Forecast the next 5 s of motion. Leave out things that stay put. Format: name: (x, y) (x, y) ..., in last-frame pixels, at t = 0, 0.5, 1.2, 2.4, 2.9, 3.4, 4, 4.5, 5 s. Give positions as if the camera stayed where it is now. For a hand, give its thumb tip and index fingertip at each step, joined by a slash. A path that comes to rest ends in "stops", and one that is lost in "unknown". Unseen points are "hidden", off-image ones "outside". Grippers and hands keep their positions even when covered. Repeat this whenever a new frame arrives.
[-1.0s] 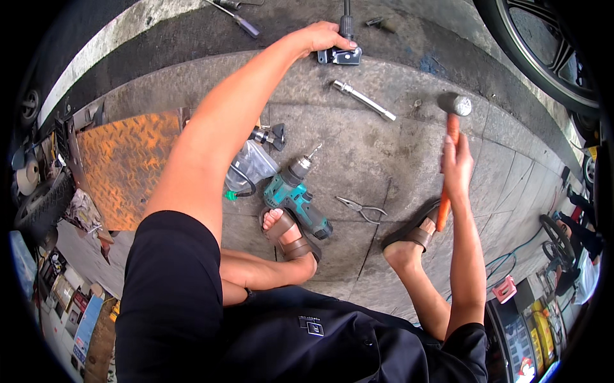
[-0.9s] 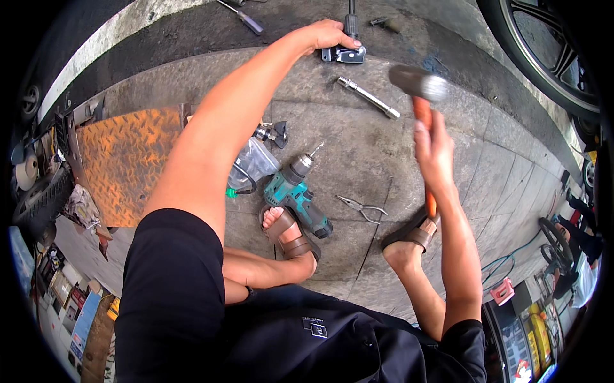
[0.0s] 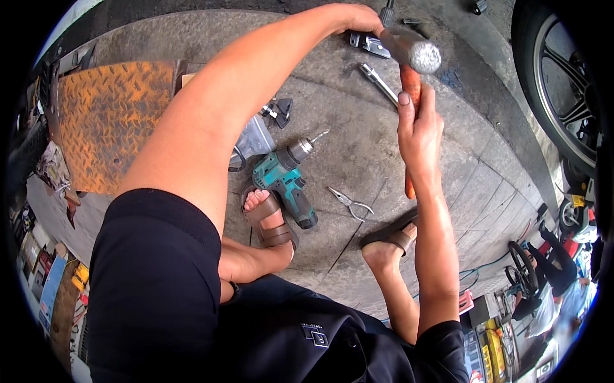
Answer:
orange-handled steel hammer: (411, 84) (411, 81) (426, 85) (421, 169) hidden hidden hidden hidden (419, 174)
black kickstand with mounting bracket: (376, 36) (377, 37) (380, 36) outside hidden (559, 175) (508, 164) (484, 154) (384, 80)
left hand: (387, 38)/(378, 41) (385, 37)/(381, 38) (391, 40)/(383, 44) outside/(434, 1) unknown
right hand: (400, 93)/(411, 90) (402, 91)/(412, 88) (411, 94)/(423, 91) (420, 160)/(424, 150) unknown

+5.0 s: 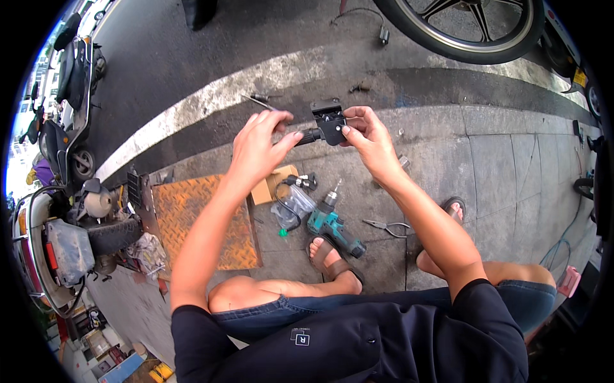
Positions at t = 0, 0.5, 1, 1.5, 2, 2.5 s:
orange-handled steel hammer: (402, 166) (402, 166) (399, 180) (375, 143) (370, 133) (384, 151)
black kickstand with mounting bracket: (317, 132) (325, 121) (339, 117) (339, 117) (339, 118) (328, 140)
left hand: (297, 133)/(287, 117) (326, 120)/(320, 113) (339, 115)/(342, 107) (341, 115)/(341, 107) (339, 116)/(337, 110) (329, 131)/(318, 131)
right hand: (344, 128)/(345, 115) (371, 140)/(374, 135) (405, 193)/(413, 181) (378, 155)/(384, 150) (376, 139)/(385, 142) (385, 163)/(393, 161)

